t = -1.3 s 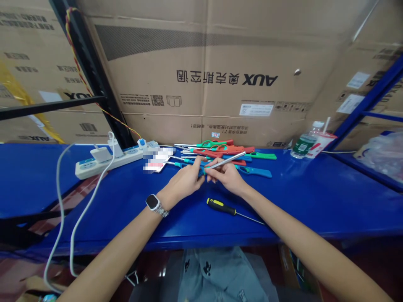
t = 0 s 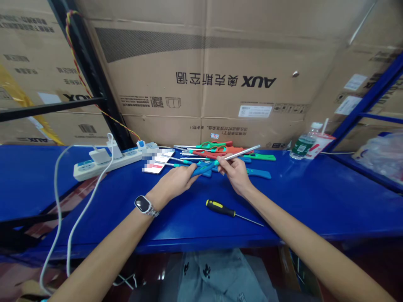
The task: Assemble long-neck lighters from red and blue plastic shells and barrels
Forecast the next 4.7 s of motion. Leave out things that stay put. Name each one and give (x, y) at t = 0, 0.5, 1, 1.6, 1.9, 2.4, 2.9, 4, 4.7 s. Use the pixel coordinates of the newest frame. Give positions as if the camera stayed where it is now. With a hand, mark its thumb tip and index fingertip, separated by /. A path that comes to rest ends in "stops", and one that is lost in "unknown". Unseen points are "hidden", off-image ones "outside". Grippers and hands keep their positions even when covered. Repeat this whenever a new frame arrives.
blue long-neck lighter: (207, 167) (208, 168) (214, 164) (203, 177) (202, 182) stops
black and yellow screwdriver: (227, 211) (227, 211) (227, 211) (227, 211) (227, 211) (225, 193) (212, 157) (215, 160) (228, 157)
blue long-neck lighter: (183, 166) (183, 166) (183, 166) (183, 166) (183, 166) (207, 166) (195, 167) (195, 165) (200, 168)
left hand: (200, 175)/(197, 175) (196, 176)/(195, 173) (212, 175)/(208, 180) (192, 184)/(180, 201) (201, 176)/(191, 187) (207, 160)/(197, 172) (187, 169)/(191, 167) (191, 168)/(192, 168) (203, 172)/(202, 173)
right hand: (217, 156)/(219, 162) (217, 157)/(221, 165) (217, 157)/(216, 166) (208, 183)/(205, 176) (205, 185)/(201, 176) (218, 197)/(225, 196) (204, 149)/(208, 159) (203, 159)/(209, 160) (216, 153)/(218, 157)

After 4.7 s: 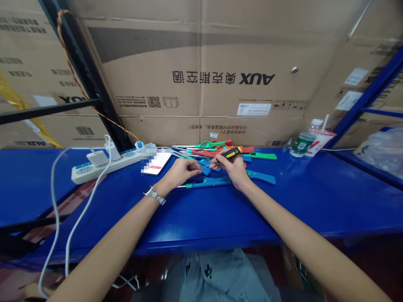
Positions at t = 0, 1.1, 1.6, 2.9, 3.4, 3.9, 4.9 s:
blue long-neck lighter: (201, 183) (201, 183) (201, 183) (184, 188) (186, 187) (187, 187) (196, 184)
black and yellow screwdriver: (227, 156) (231, 152) (230, 152) (218, 148) (221, 152) (218, 153) (216, 151)
blue long-neck lighter: (199, 168) (190, 160) stops
left hand: (202, 172)/(201, 173) (203, 170)/(203, 165) (203, 170)/(204, 165) (215, 185)/(214, 179) (215, 185)/(213, 178) (215, 185)/(214, 179) (233, 141)/(224, 142)
right hand: (214, 153)/(217, 156) (219, 149)/(220, 155) (218, 149)/(220, 155) (206, 149)/(214, 154) (208, 151)/(214, 156) (205, 153)/(214, 158) (201, 157)/(212, 162)

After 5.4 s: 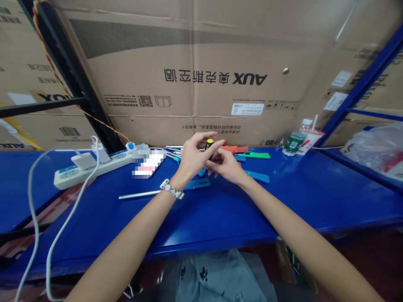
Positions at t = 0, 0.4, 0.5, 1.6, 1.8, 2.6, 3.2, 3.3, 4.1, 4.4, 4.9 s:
blue long-neck lighter: (186, 186) (186, 186) (186, 186) (186, 186) (186, 186) (186, 186) (186, 186) (186, 186) (186, 186) (192, 178) (183, 185)
left hand: (223, 141)/(218, 136) (222, 142)/(228, 142) (228, 144)/(223, 140) (227, 139)/(219, 141) (221, 138)/(228, 144) (225, 142)/(226, 144) (223, 142)/(229, 145) (221, 142)/(230, 140) (221, 142)/(222, 133) (205, 180)/(205, 172) (207, 186)/(204, 181)
right hand: (200, 164)/(212, 162) (204, 162)/(208, 162) (202, 161)/(211, 162) (199, 163)/(213, 162) (202, 162)/(206, 160) (200, 166)/(209, 164) (199, 164)/(206, 160) (201, 165)/(204, 158) (204, 165)/(209, 165) (204, 164)/(205, 163) (200, 165)/(209, 162)

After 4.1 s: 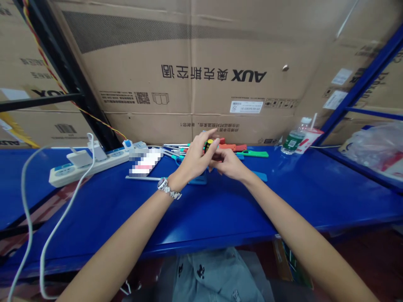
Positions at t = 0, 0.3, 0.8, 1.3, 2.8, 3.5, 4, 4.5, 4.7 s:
blue long-neck lighter: (191, 181) (188, 176) (180, 183) (179, 184) (188, 172) (194, 169) (200, 164) (208, 163) (207, 164)
black and yellow screwdriver: (209, 148) (210, 153) (210, 155) (208, 155) (229, 181) stops
blue long-neck lighter: (255, 175) (255, 175) (255, 175) (255, 175) (255, 175) (255, 175) (255, 175) (257, 164) (260, 166)
blue long-neck lighter: (180, 159) (180, 159) (180, 159) (180, 159) (180, 159) (196, 156) (202, 158) (209, 162) (209, 162)
left hand: (218, 140)/(220, 130) (202, 178)/(202, 170) (204, 185)/(201, 179) (205, 184)/(201, 179) (174, 174)/(185, 167) (201, 158)/(188, 150) (212, 171)/(204, 149) (215, 170)/(212, 147) (216, 169)/(214, 151)
right hand: (201, 163)/(206, 163) (201, 162)/(203, 161) (197, 163)/(207, 160) (201, 166)/(203, 165) (209, 172)/(198, 167) (203, 163)/(201, 148) (210, 161)/(204, 147) (248, 172)/(241, 157) (249, 171)/(243, 157)

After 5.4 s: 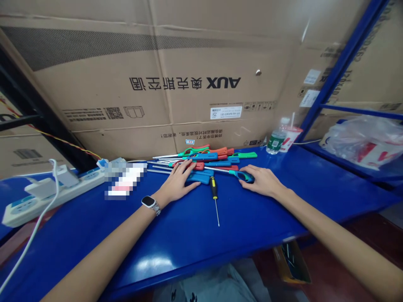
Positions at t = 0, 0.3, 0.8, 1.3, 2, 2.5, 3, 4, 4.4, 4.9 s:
blue long-neck lighter: (191, 177) (191, 177) (191, 177) (191, 177) (188, 179) (192, 181) (191, 188) (179, 192) (176, 194) (170, 197)
black and yellow screwdriver: (214, 193) (214, 193) (214, 193) (214, 193) (214, 193) (214, 193) (214, 193) (224, 192) (209, 174) (196, 164)
blue long-neck lighter: (242, 175) (251, 167) (194, 147) (188, 144) (184, 166) stops
left hand: (200, 183)/(197, 164) (199, 182)/(196, 163) (197, 170)/(190, 151) (190, 158)/(189, 150) (186, 185)/(189, 181) (188, 185)/(192, 179) (193, 189)/(197, 179) (192, 195)/(191, 186) (202, 191)/(201, 185) (196, 192)/(196, 185)
right hand: (239, 180)/(238, 173) (247, 173)/(245, 167) (196, 156)/(192, 149) (195, 169)/(192, 156) (203, 182)/(202, 178) (202, 187)/(199, 180) (204, 180)/(197, 179) (217, 183)/(223, 174) (205, 158)/(208, 154) (192, 161)/(194, 147)

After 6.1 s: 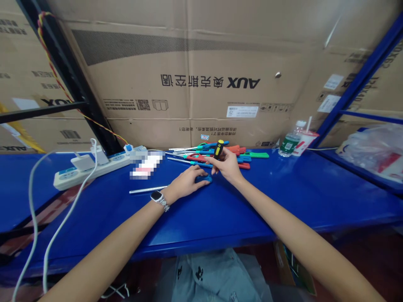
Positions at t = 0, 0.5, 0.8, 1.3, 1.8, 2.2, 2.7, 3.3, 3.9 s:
left hand: (209, 182)/(209, 177) (209, 183)/(210, 177) (209, 182)/(210, 177) (209, 163)/(209, 154) (227, 148)/(213, 144) (220, 145)/(217, 143) (217, 143)/(218, 141) (223, 147)/(212, 146) (222, 144)/(211, 142)
right hand: (204, 157)/(214, 157) (205, 161)/(215, 161) (203, 162)/(212, 161) (208, 160)/(207, 164) (202, 158)/(212, 160) (202, 161)/(207, 162) (206, 159)/(209, 163) (201, 162)/(209, 160) (202, 160)/(215, 162)

